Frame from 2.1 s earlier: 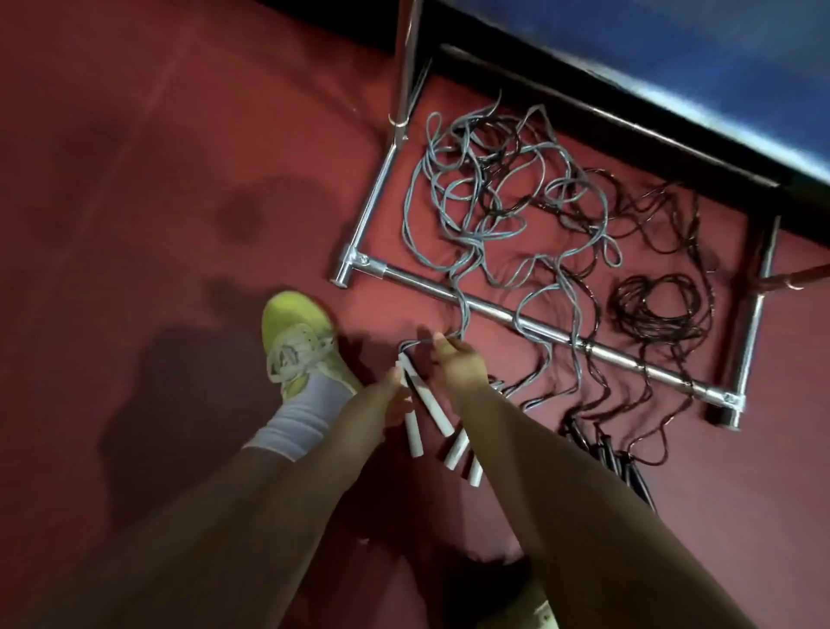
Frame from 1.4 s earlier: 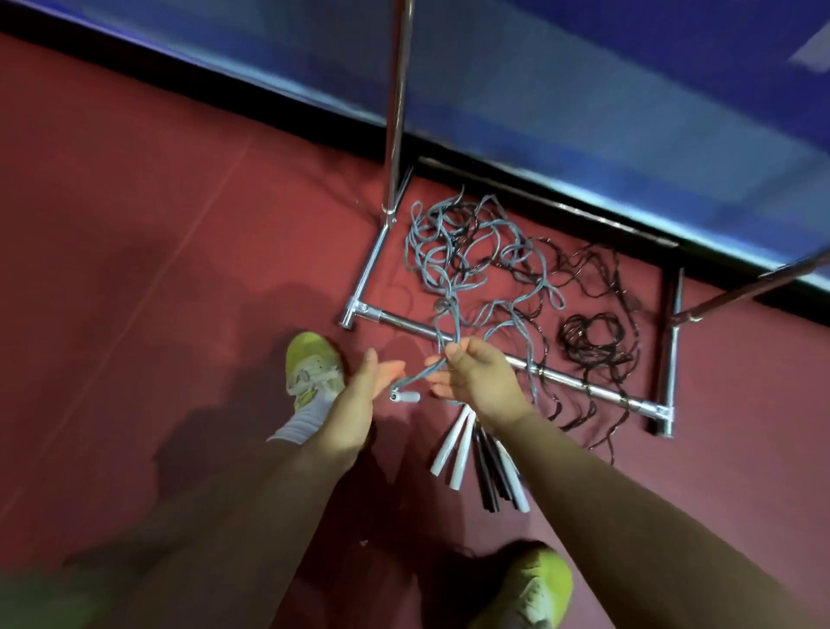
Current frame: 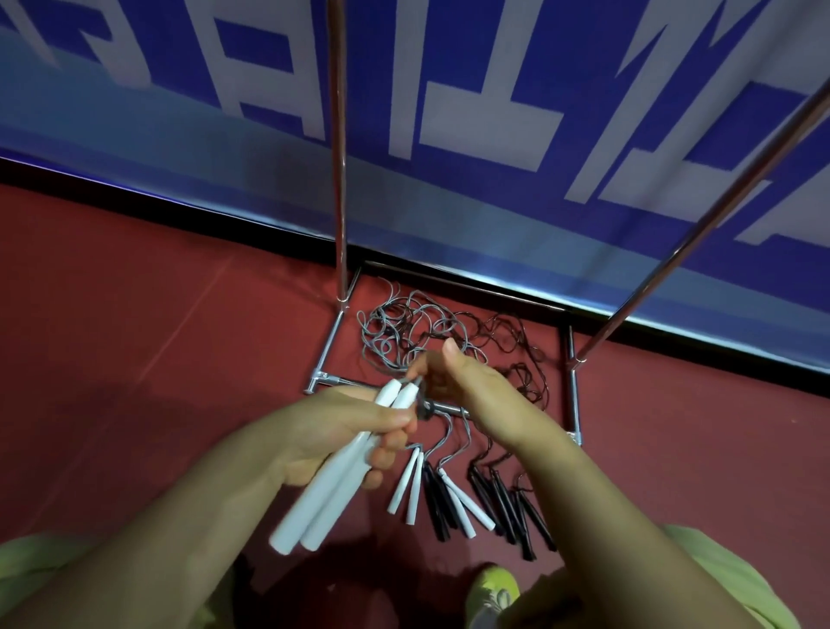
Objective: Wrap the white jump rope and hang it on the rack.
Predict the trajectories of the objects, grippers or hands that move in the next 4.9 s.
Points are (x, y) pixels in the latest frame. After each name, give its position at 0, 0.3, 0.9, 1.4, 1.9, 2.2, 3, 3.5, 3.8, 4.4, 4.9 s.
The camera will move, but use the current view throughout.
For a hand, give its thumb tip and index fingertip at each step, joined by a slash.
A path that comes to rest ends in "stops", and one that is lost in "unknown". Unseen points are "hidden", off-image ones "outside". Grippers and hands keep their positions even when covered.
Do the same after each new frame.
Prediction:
white-handled jump rope with grey cord: (356, 416) (354, 402) (351, 373) (419, 451) (380, 394) (381, 392) (408, 430) (396, 396) (395, 397) (385, 382) (397, 409)

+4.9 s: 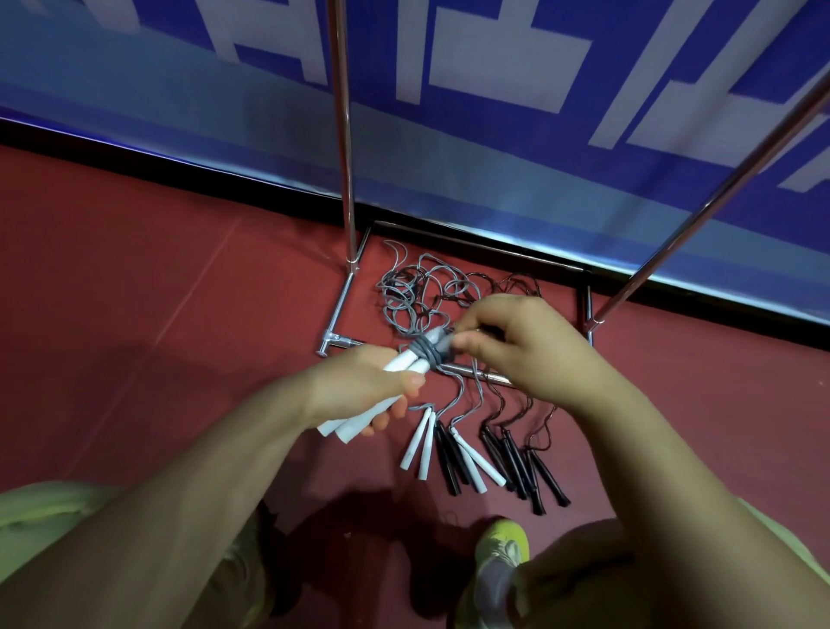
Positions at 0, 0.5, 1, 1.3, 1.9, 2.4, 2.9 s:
white-handled jump rope with grey cord: (405, 366) (436, 377) (404, 341) (408, 352) (411, 348) (415, 344) (413, 338)
left hand: (422, 377)/(416, 392) (456, 393)/(449, 405) (414, 347)/(405, 367) (418, 365)/(384, 358) unknown
right hand: (447, 336)/(452, 345) (452, 294)/(457, 337) (431, 310)/(434, 370) (423, 317)/(421, 381) unknown

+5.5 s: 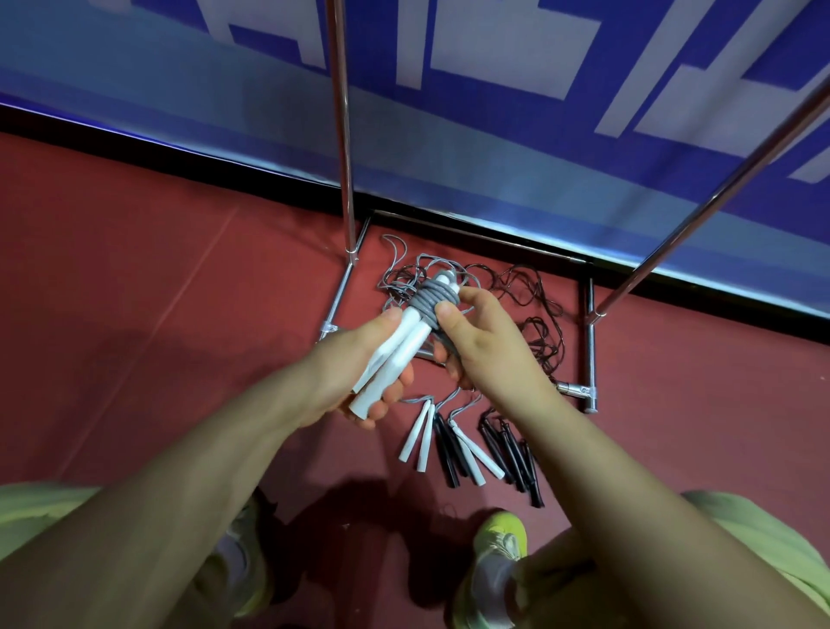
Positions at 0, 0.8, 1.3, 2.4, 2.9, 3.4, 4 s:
left hand: (404, 306)/(410, 378) (420, 383)/(391, 368) (408, 310)/(425, 390) (409, 356)/(377, 341) unknown
right hand: (436, 302)/(441, 292) (422, 314)/(418, 348) (432, 297)/(437, 351) (426, 309)/(415, 333) (421, 312)/(421, 344) (424, 312)/(433, 365) (415, 311)/(420, 356)

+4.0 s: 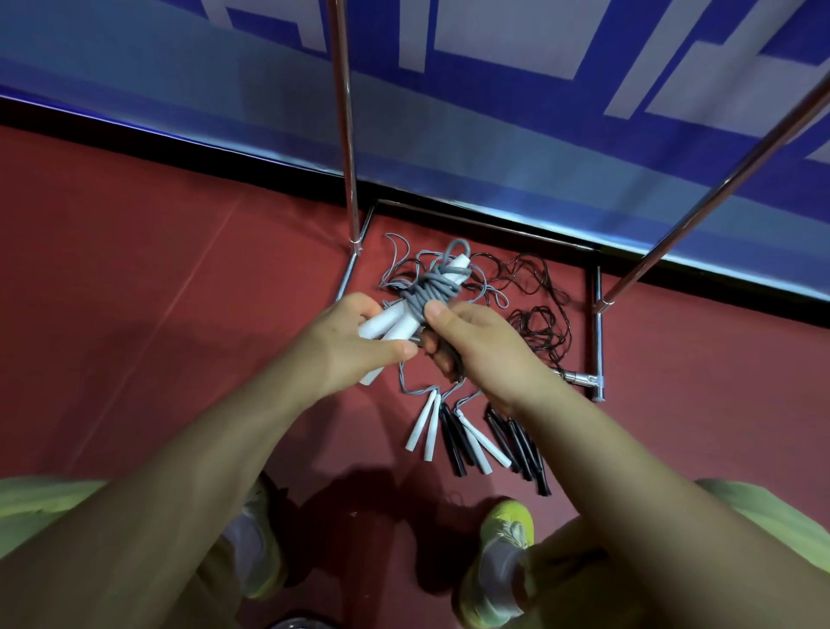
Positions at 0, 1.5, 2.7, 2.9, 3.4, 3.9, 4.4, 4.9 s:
left hand: (416, 341)/(391, 323) (387, 303)/(396, 334) (395, 297)/(415, 373) (396, 305)/(417, 371) (400, 330)/(381, 338) (388, 289)/(451, 378) (391, 297)/(418, 368) (398, 306)/(383, 350)
right hand: (422, 298)/(427, 344) (442, 282)/(419, 345) (439, 286)/(436, 345) (444, 286)/(440, 354) (426, 304)/(412, 338) (442, 304)/(436, 334) (429, 312)/(425, 345) (423, 308)/(415, 347)

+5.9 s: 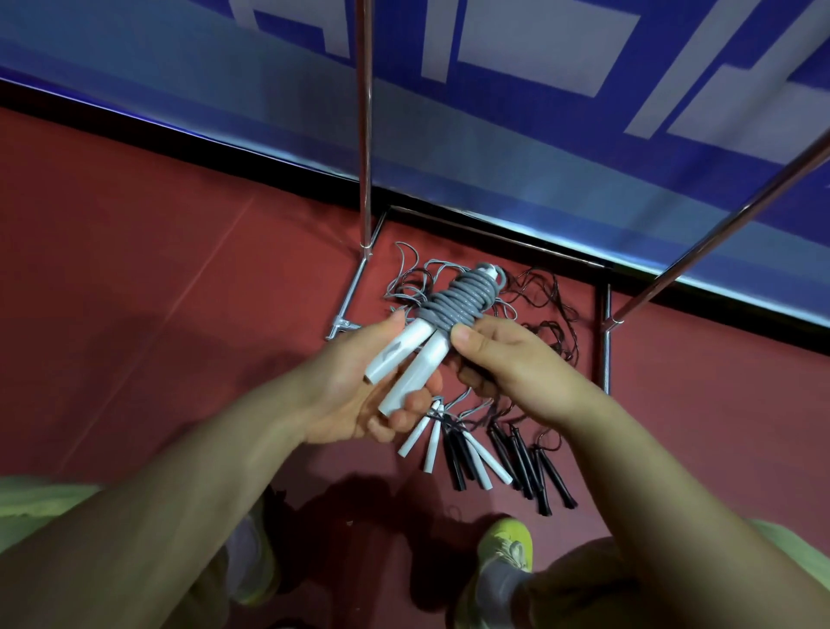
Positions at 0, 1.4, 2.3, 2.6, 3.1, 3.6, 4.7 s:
white-handled jump rope with grey cord: (441, 324) (438, 309) (431, 311) (436, 311) (438, 318) (445, 317) (429, 310)
left hand: (415, 309)/(443, 395) (400, 298)/(445, 367) (396, 317)/(407, 364) (400, 320)/(397, 345) (422, 349)/(401, 340) (399, 301)/(450, 400) (399, 316)/(380, 368)
right hand: (449, 328)/(456, 366) (448, 310)/(451, 354) (443, 316)/(441, 370) (445, 314)/(425, 362) (428, 324)/(433, 360) (451, 330)/(445, 359) (427, 326)/(428, 380)

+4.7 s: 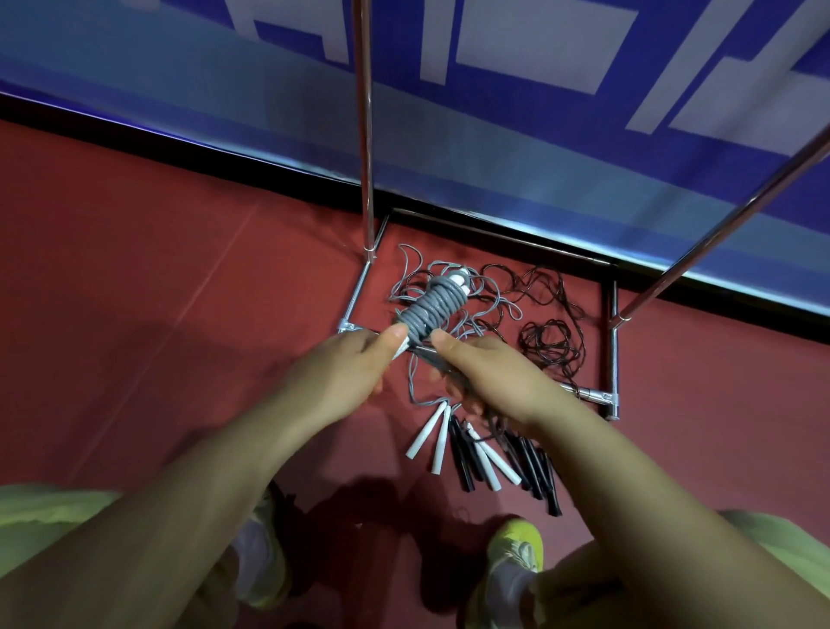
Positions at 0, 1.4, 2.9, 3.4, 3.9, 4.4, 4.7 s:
white-handled jump rope with grey cord: (431, 311) (434, 318) (430, 323) (434, 317) (443, 325) (440, 325) (431, 322)
left hand: (401, 318)/(383, 371) (404, 313)/(417, 370) (396, 311)/(430, 377) (401, 320)/(386, 373) (422, 351)/(403, 352) (421, 362)/(416, 368) (424, 361)/(398, 364)
right hand: (429, 328)/(432, 382) (445, 319)/(441, 371) (437, 319)/(435, 381) (438, 321)/(426, 377) (435, 323)/(435, 367) stops

